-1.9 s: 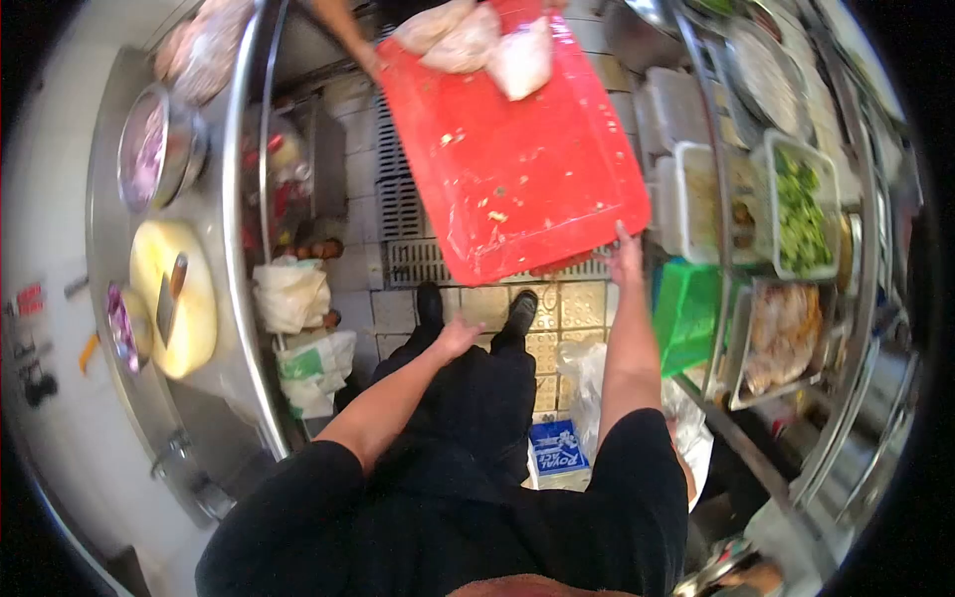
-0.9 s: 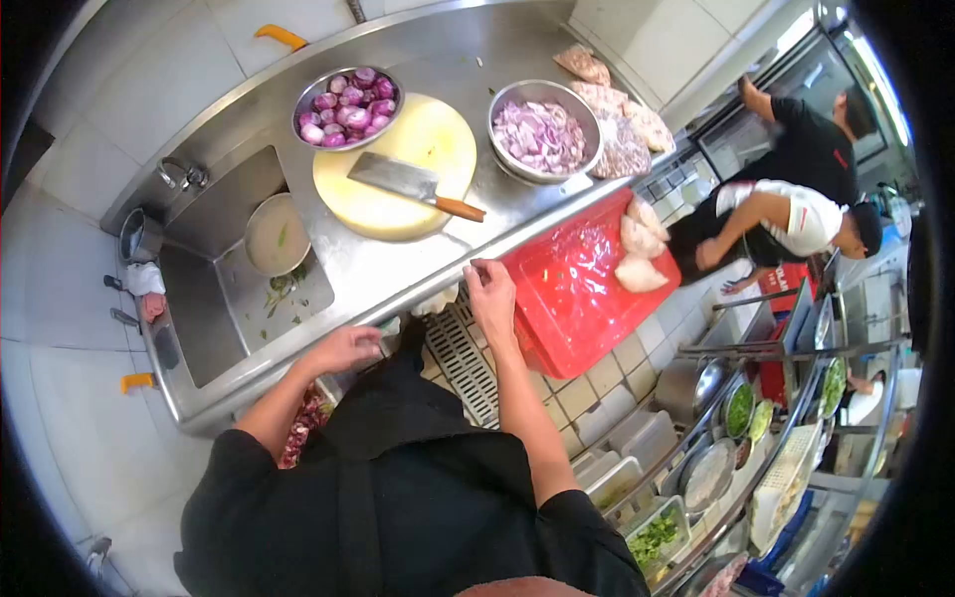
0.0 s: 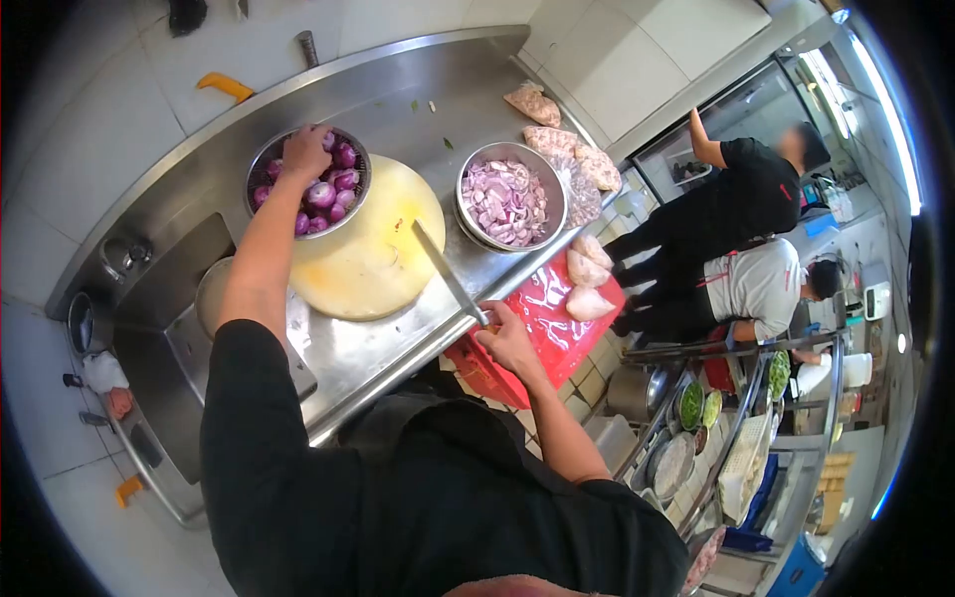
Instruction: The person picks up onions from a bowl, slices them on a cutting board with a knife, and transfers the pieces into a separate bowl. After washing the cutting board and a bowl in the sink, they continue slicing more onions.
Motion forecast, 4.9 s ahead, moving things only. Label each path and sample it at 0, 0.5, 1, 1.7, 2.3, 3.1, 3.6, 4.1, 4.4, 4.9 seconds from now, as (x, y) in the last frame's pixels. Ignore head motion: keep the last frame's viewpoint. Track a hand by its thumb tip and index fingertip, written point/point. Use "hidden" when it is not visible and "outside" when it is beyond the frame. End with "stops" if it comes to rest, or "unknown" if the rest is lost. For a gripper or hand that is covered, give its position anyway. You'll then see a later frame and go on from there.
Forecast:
cleaver with wooden handle: (449, 275) (458, 271) (422, 293) (406, 270) (409, 271) (403, 279) (416, 266) (405, 272) stops
peeled red onion: (318, 143) (389, 284) (387, 290) (387, 281) (391, 280) (388, 271) (388, 274) (396, 273) stops
left hand: (323, 152)/(328, 127) (405, 299)/(384, 269) (391, 301)/(381, 281) (393, 286)/(387, 273) (391, 286)/(388, 278) (391, 291)/(386, 280) (392, 276)/(383, 271) stops
right hand: (475, 329)/(479, 307) (489, 306)/(486, 303) (463, 320)/(475, 316) (438, 294)/(445, 289) (449, 303)/(458, 302) (439, 308)/(448, 307) (448, 293)/(457, 293) (440, 302)/(447, 301) stops

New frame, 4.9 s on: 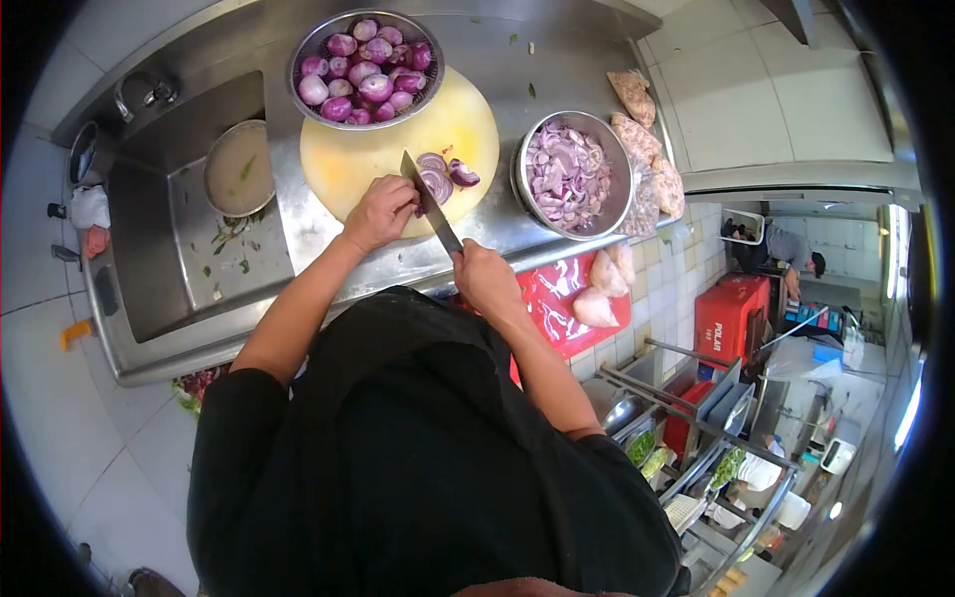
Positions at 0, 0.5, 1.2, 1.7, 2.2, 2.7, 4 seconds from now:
cleaver with wooden handle: (433, 206) (435, 203) (426, 226) (452, 204) (439, 202) (432, 196) (430, 203)
peeled red onion: (424, 196) (423, 197) (465, 179) (426, 179) (413, 205) stops
left hand: (412, 207)/(415, 201) (411, 206)/(412, 200) (477, 187)/(479, 180) (436, 182)/(431, 161) (408, 212)/(413, 201) stops

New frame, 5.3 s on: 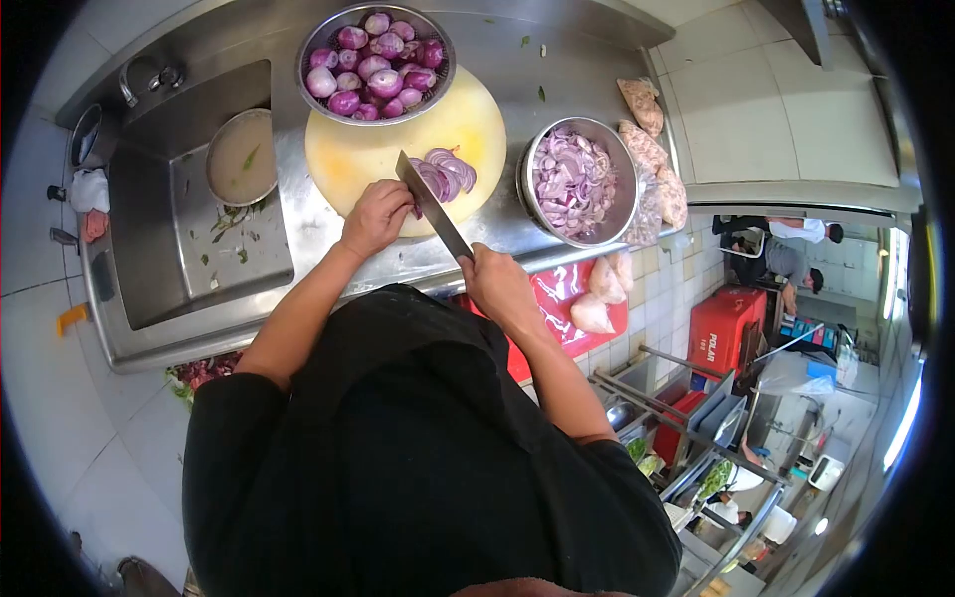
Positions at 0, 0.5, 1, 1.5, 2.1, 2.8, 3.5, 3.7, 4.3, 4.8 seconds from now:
cleaver with wooden handle: (434, 209) (441, 181) (437, 196) (437, 195) (420, 202) (431, 189) (420, 194) (420, 195) (417, 197) (427, 192)
peeled red onion: (418, 204) (425, 205) (454, 170) (454, 170) (454, 170) (454, 170) (454, 170) (454, 170) hidden hidden
peeled red onion: hidden hidden (367, 78) (383, 114) (397, 203) (406, 205) (412, 203) (410, 203) stops
left hand: (409, 207)/(409, 200) (408, 202)/(409, 195) (377, 94)/(383, 73) (379, 137)/(379, 109) (393, 217)/(394, 195) (405, 216)/(412, 194) (403, 215)/(408, 204) (401, 214)/(405, 206) (401, 212)/(405, 202) (407, 210)/(406, 192)
right hand: (464, 259)/(476, 265) (466, 229)/(479, 235) (458, 239)/(469, 244) (457, 238)/(466, 242) (447, 251)/(461, 256) (451, 231)/(463, 235) (442, 239)/(455, 245) (444, 241)/(454, 246) (443, 243)/(454, 247) (451, 239)/(460, 242)

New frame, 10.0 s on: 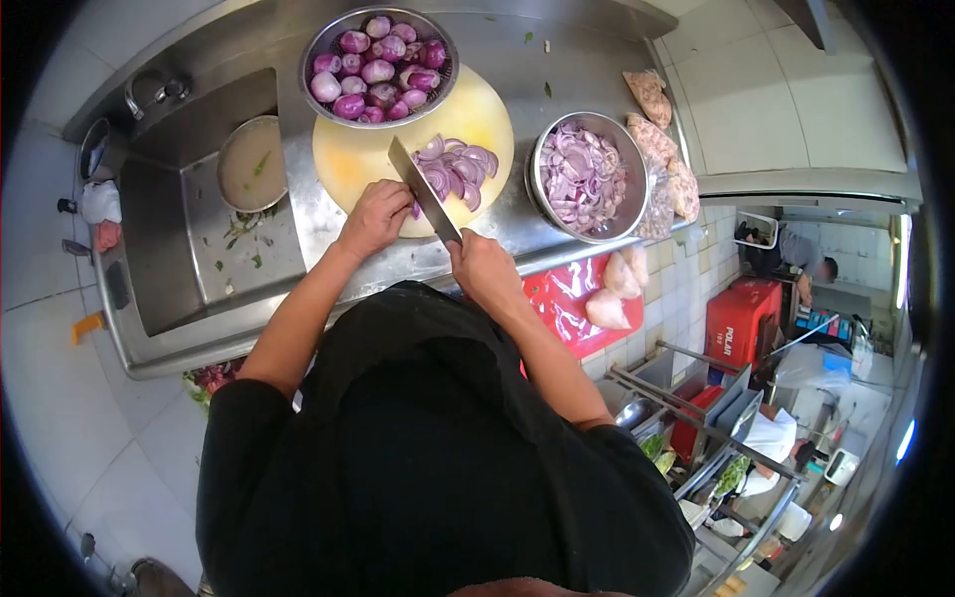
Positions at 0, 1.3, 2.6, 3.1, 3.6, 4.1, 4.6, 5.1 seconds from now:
cleaver with wooden handle: (425, 193) (465, 200) (446, 199) (442, 206) (417, 217) (438, 198) (420, 203) (417, 204)
peeled red onion: (415, 206) (462, 166) (462, 166) (462, 166) (462, 166) hidden hidden hidden
pale peeled red onion: (325, 87) (325, 87) (323, 86) (395, 209) (393, 208) (405, 210) stops
left hand: (408, 209)/(409, 203) (453, 241)/(462, 206) (327, 98)/(329, 76) (397, 225)/(390, 200) (392, 223)/(390, 198) (408, 217)/(409, 194) (400, 221)/(401, 213) (400, 221)/(402, 211)
right hand: (451, 245)/(461, 248) (506, 241)/(512, 230) (471, 245)/(479, 241) (471, 252)/(483, 251) (448, 267)/(459, 264) (460, 239)/(471, 239) (450, 250)/(456, 251) (444, 248)/(455, 252)

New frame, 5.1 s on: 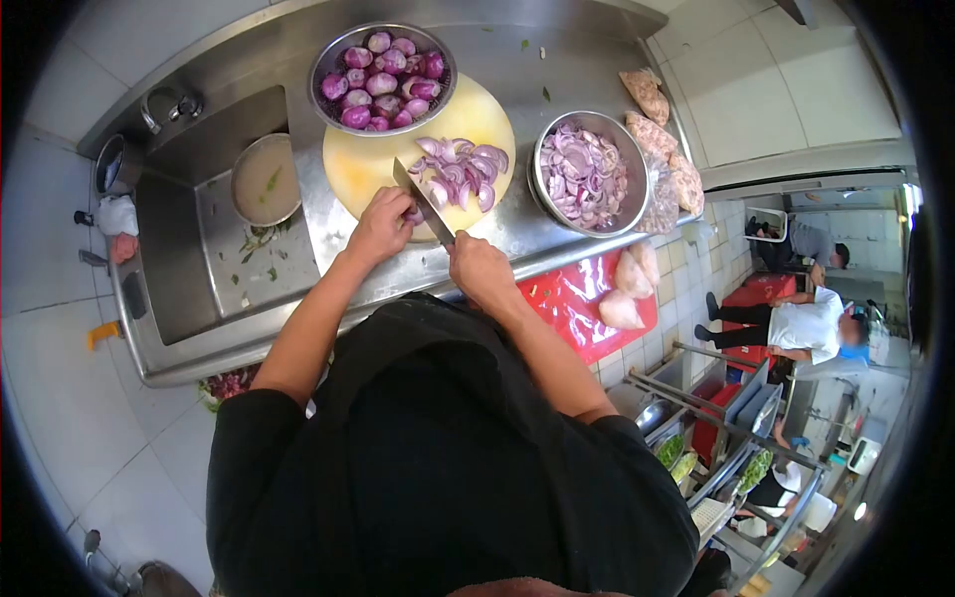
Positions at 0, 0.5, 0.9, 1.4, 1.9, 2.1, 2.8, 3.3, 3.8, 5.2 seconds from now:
cleaver with wooden handle: (424, 206) (438, 198) (431, 200) (423, 199) (420, 201) (427, 202) (417, 196) (420, 225) (451, 195) (430, 198)
pale peeled red onion: (413, 215) (412, 211) (420, 211) (419, 209) (417, 209) (417, 209) (416, 207) (437, 171) (435, 188) (420, 208)
left hand: (409, 223)/(410, 214) (411, 217)/(408, 198) (414, 217)/(415, 210) (413, 216)/(416, 209) (411, 215)/(413, 208) (410, 215)/(412, 208) (410, 212)/(410, 207) (440, 189)/(433, 184) (434, 199)/(428, 177) (413, 220)/(414, 209)
right hand: (451, 246)/(463, 251) (463, 236)/(474, 239) (456, 243)/(466, 246) (452, 241)/(460, 247) (451, 244)/(459, 248) (456, 247)/(466, 249) (442, 236)/(458, 239) (431, 255)/(443, 257) (466, 229)/(472, 230) (458, 239)/(467, 246)

